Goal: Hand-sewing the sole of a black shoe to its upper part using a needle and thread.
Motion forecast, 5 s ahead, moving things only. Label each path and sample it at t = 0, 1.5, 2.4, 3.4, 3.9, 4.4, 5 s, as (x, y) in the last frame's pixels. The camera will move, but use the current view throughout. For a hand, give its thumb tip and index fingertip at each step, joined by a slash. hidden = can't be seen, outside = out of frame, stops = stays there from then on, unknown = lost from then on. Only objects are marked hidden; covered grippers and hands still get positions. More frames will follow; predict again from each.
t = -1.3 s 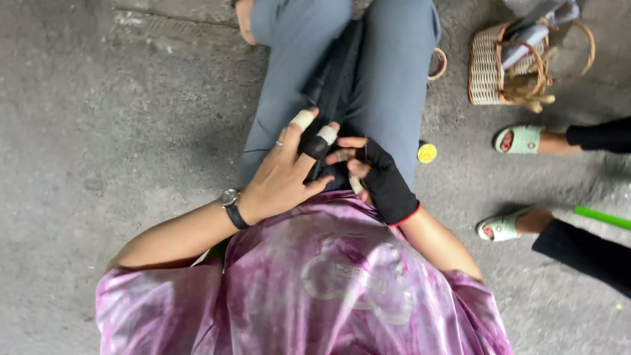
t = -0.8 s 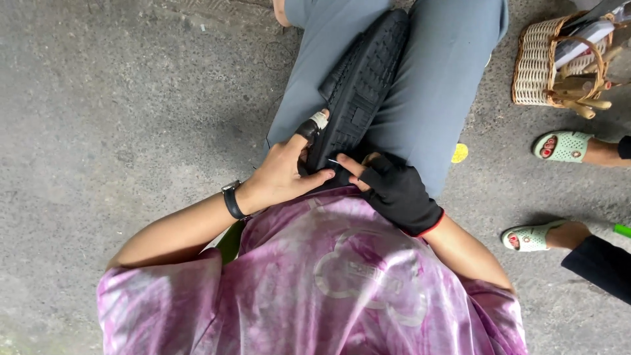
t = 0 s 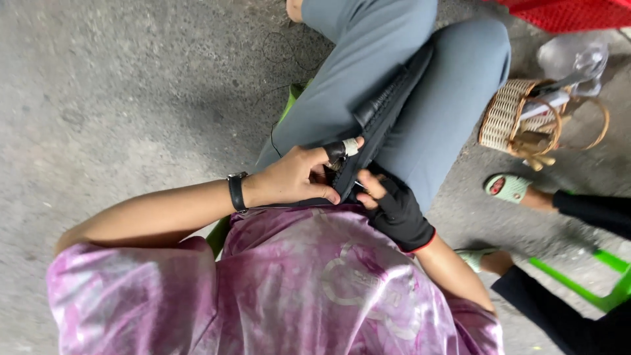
wooden-handled sewing awl: (365, 188) (362, 189) (369, 200) hidden hidden (340, 173) (474, 224)
black thread: (273, 138) hidden (277, 151) hidden hidden hidden (431, 206)
left hand: (347, 204)/(359, 149) (339, 173)/(329, 173) (332, 202)/(319, 204) (339, 174)/(351, 145) unknown
right hand: (359, 196)/(364, 170) (352, 198)/(361, 176) (362, 205)/(366, 182) (372, 211)/(374, 195) (361, 195)/(365, 169) (343, 185)/(332, 171) (475, 238)/(483, 212)

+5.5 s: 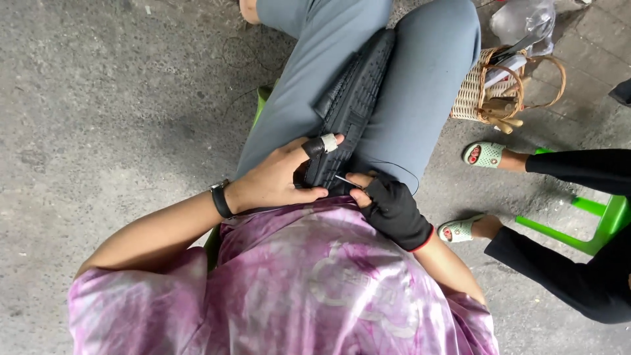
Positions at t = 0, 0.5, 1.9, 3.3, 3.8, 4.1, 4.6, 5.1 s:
black shoe: (352, 104) (349, 106) (368, 106) (345, 108) (342, 108) (341, 107) (338, 107) (349, 119)
wooden-handled sewing awl: (357, 185) (372, 177) (447, 210) (413, 189) (461, 159) (500, 177) (413, 194) (408, 201)
black thread: hidden hidden (404, 168) hidden (405, 149) (449, 187) (478, 199) (457, 188)
left hand: (330, 194)/(340, 131) (321, 190)/(314, 136) (363, 198)/(355, 164) (316, 185)/(318, 147) unknown
right hand: (350, 189)/(344, 172) (365, 187)/(365, 163) (471, 224)/(469, 204) (387, 179)/(394, 206) (448, 153)/(466, 144) (477, 175)/(502, 160) (408, 214)/(413, 180) (402, 210)/(399, 185)

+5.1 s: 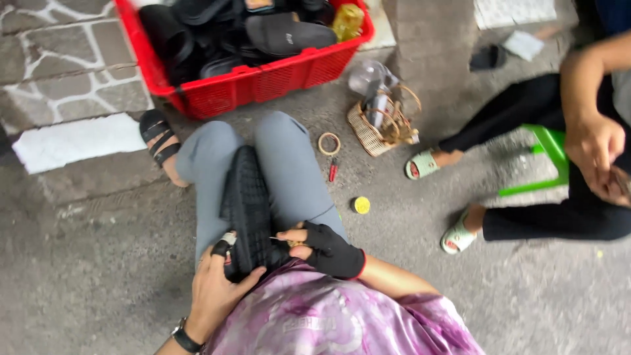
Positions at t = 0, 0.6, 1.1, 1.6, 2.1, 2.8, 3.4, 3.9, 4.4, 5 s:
black shoe: (247, 212) (231, 208) (224, 203) (231, 207) (236, 205) (230, 212) (227, 215) (238, 211) (254, 206) (243, 211)
wooden-handled sewing awl: (293, 242) (292, 241) (248, 253) (261, 253) (266, 257) (286, 251) (283, 252) (283, 252) (278, 253) (268, 254)
black thread: (320, 213) hidden hidden hidden hidden hidden hidden hidden (237, 277) (225, 276)
left hand: (263, 271)/(232, 235) (236, 266)/(212, 265) (232, 273)/(211, 239) (248, 277)/(226, 233) (248, 277)/(233, 241) (252, 278)/(238, 262) (248, 277)/(234, 263) (216, 286)/(224, 274) (209, 289)/(216, 286) (218, 284)/(225, 278)
right hand: (294, 250)/(278, 235) (291, 250)/(279, 231) (256, 256)/(241, 249) (263, 261)/(248, 251) (267, 260)/(250, 249) (288, 260)/(279, 235) (283, 258)/(270, 240) (284, 261)/(274, 240) (278, 260)/(268, 238) (266, 263)/(257, 244)

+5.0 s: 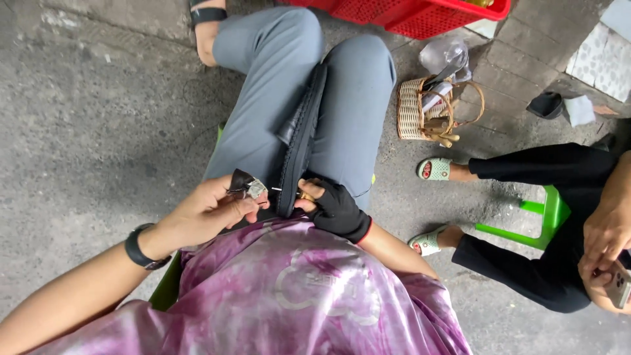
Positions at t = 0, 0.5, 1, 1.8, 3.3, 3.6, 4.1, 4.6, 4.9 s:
wooden-handled sewing awl: (305, 195) (304, 197) (306, 197) (303, 195) (319, 204) (311, 198) (320, 204) (333, 209) (328, 211)
black thread: (264, 200) (258, 197) (252, 193) hidden hidden hidden hidden hidden hidden
left hand: (255, 205)/(262, 202) (205, 165)/(221, 144) (262, 199)/(270, 184) (274, 196)/(267, 201) (297, 206)/(296, 169) (284, 202)/(283, 162) (287, 208)/(284, 164) (290, 210)/(290, 162) (287, 207)/(287, 159)
right hand: (298, 202)/(299, 180) (295, 204)/(296, 182) (297, 204)/(296, 179) (298, 204)/(299, 181) (329, 208)/(313, 188) (303, 206)/(302, 186) (311, 211)/(306, 184) (316, 219)/(318, 198) (320, 218)/(318, 187)

